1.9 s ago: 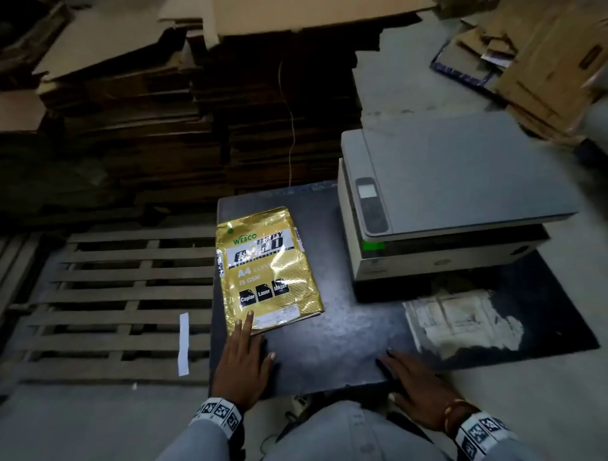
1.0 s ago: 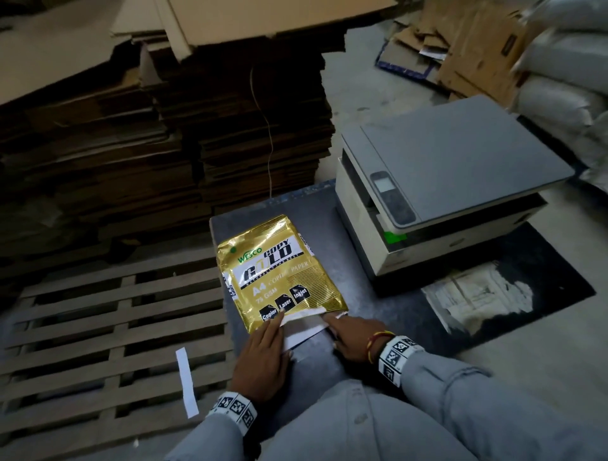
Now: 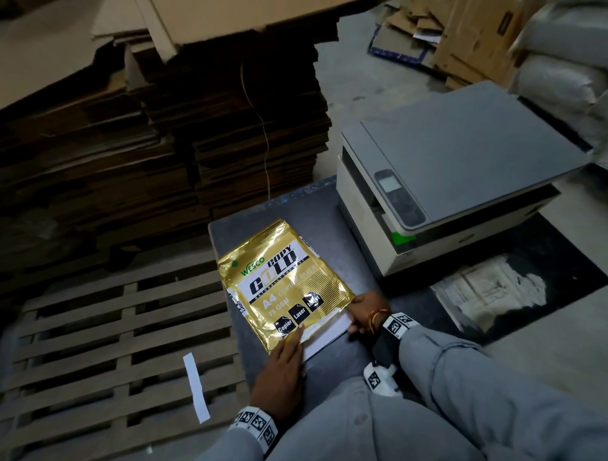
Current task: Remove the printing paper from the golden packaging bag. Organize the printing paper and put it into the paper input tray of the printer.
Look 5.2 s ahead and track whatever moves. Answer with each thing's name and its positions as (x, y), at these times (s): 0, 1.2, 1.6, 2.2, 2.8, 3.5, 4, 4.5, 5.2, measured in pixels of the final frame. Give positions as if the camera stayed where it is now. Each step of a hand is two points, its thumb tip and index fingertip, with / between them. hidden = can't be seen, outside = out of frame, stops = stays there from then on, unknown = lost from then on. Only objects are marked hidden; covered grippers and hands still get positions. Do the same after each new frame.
golden A4 paper packaging bag: (284, 285) (283, 290) (278, 297) (255, 311) (253, 311) (321, 315) (570, 409) stops
stack of white printing paper: (327, 336) (324, 336) (320, 344) (311, 356) (350, 360) (468, 356) (495, 353) (432, 324) (475, 306)
left hand: (305, 372)/(304, 344) (302, 369)/(305, 340) (288, 370)/(296, 344) (312, 398)/(284, 338) (298, 350)/(290, 326) (308, 352)/(308, 339) (405, 381)/(377, 357) (379, 362)/(351, 335) (400, 340)/(393, 315)
right hand: (349, 309)/(349, 319) (339, 321)/(338, 313) (339, 329)/(340, 316) (341, 331)/(336, 327) (404, 345)/(394, 334) (521, 346)/(501, 334) (532, 339)/(508, 323) (485, 331)/(467, 313) (474, 295)/(467, 270)

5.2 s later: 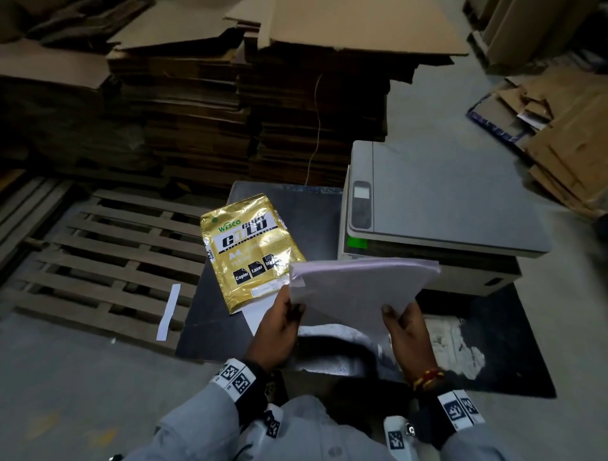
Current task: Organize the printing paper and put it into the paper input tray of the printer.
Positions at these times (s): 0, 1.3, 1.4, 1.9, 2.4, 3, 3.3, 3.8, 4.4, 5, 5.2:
stack of white printing paper: (356, 295) (361, 317) (358, 316) (361, 315) (358, 322) (343, 318) (340, 320) (334, 326) (337, 314) (340, 306) (333, 323)
left hand: (301, 306)/(306, 285) (303, 322)/(313, 308) (306, 319)/(310, 308) (316, 306)/(323, 301) (301, 291)/(310, 294) (279, 274)/(291, 278) (276, 272)/(286, 265) (312, 289)/(313, 280) (281, 285)/(284, 270) (283, 300)/(286, 279) (279, 317)/(279, 296)
right hand: (384, 310)/(391, 290) (392, 323)/(394, 312) (389, 325)/(397, 311) (393, 328)/(401, 310) (392, 331)/(396, 317) (388, 329)/(382, 313) (390, 322)/(381, 306) (380, 317)/(377, 306) (401, 320)/(400, 301) (395, 327)/(393, 321) (383, 342)/(383, 336)

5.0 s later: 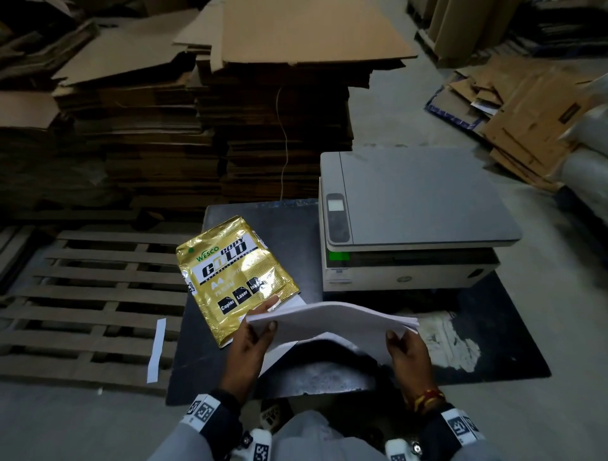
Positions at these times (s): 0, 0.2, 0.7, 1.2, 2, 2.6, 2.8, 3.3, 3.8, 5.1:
stack of white printing paper: (332, 323) (327, 341) (325, 342) (325, 347) (323, 345) (326, 328) (336, 326) (370, 323) (398, 314) (458, 314)
left hand: (272, 328)/(272, 305) (271, 346)/(268, 322) (266, 351)/(270, 337) (269, 344)/(270, 342) (266, 353)/(267, 347) (266, 332)/(268, 317) (264, 328)/(265, 306) (284, 320)/(284, 295) (322, 260)/(320, 247) (420, 336)/(402, 303)
right hand: (389, 335)/(386, 329) (379, 351)/(379, 345) (379, 350)/(378, 348) (378, 357)/(375, 353) (378, 355)/(374, 362) (383, 354)/(381, 331) (398, 353)/(397, 325) (467, 322)/(438, 306) (501, 345)/(484, 303) (502, 347)/(493, 328)

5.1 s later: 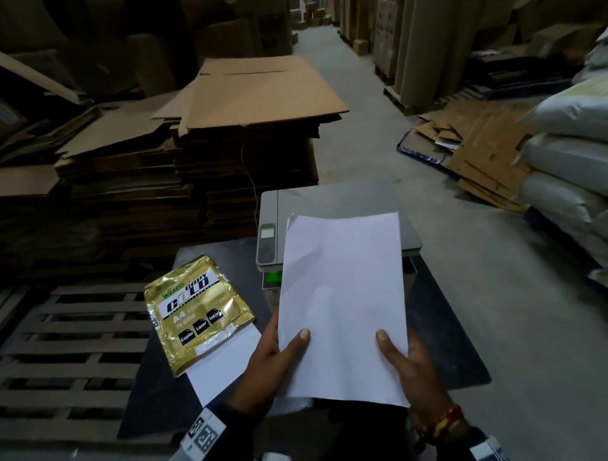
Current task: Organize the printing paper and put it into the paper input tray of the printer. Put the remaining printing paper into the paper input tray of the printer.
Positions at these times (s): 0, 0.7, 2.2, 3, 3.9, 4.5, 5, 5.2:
stack of white printing paper: (343, 309) (333, 396) (345, 337) (340, 325) (342, 318) stops
left hand: (306, 328)/(299, 304) (302, 415)/(307, 400) (328, 336)/(326, 337) (329, 348)/(325, 337) (322, 331)/(321, 331) (315, 335)/(313, 333) (272, 352)/(265, 347) (225, 374)/(219, 371)
right hand: (379, 333)/(377, 320) (366, 419)/(367, 401) (368, 336)/(365, 329) (357, 325)/(359, 331) (367, 326)/(360, 328) (366, 328)/(360, 332) (359, 335)/(359, 334) (322, 335)/(320, 333)

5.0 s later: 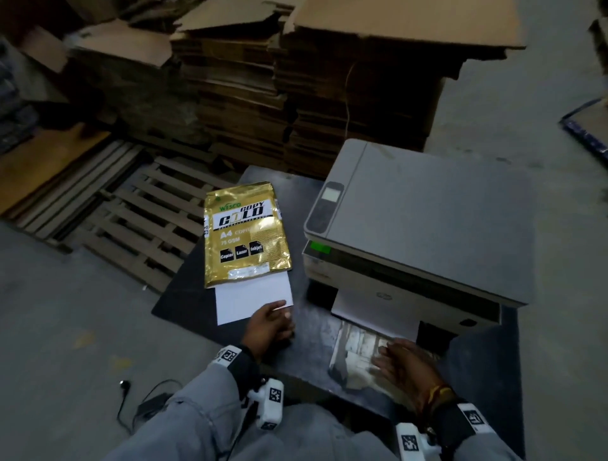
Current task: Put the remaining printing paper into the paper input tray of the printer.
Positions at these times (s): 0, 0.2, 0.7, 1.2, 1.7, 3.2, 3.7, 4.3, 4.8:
thin batch of white printing paper: (253, 296) (254, 293) (256, 297) (258, 295) (257, 314) (347, 385) (364, 370) (370, 345) (372, 324)
left hand: (291, 316)/(288, 306) (244, 311)/(241, 305) (222, 311)/(217, 307) (225, 306)/(226, 309) (214, 327)/(217, 331) (294, 387)/(304, 367) (315, 366)/(328, 347) (331, 353)/(343, 331) (334, 345)/(343, 303)
right hand: (388, 347)/(388, 348) (348, 327)/(347, 324) (294, 297)/(293, 297) (283, 294)/(284, 300) (286, 343)/(285, 334) outside/(378, 452) (395, 446)/(393, 432) (404, 399)/(406, 388) (406, 356)/(409, 351)

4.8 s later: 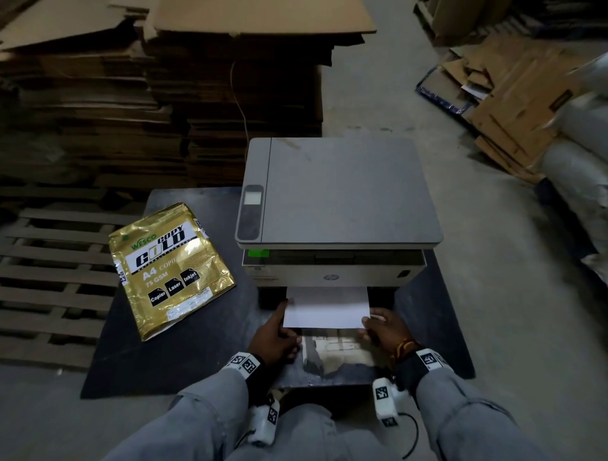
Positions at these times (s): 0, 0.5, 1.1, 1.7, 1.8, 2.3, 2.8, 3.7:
left hand: (300, 342)/(295, 300) (289, 319)/(288, 303) (298, 306)/(293, 295) (297, 305)/(289, 303) (298, 304)/(290, 303) (299, 308)/(284, 318) (304, 324)/(301, 321) (304, 316)/(292, 305)
right hand: (364, 323)/(365, 318) (364, 308)/(368, 304) (363, 298)/(363, 302) (365, 303)/(367, 306) (365, 304)/(368, 307) (371, 297)/(375, 306) (350, 326)/(351, 322) (368, 325)/(371, 304)

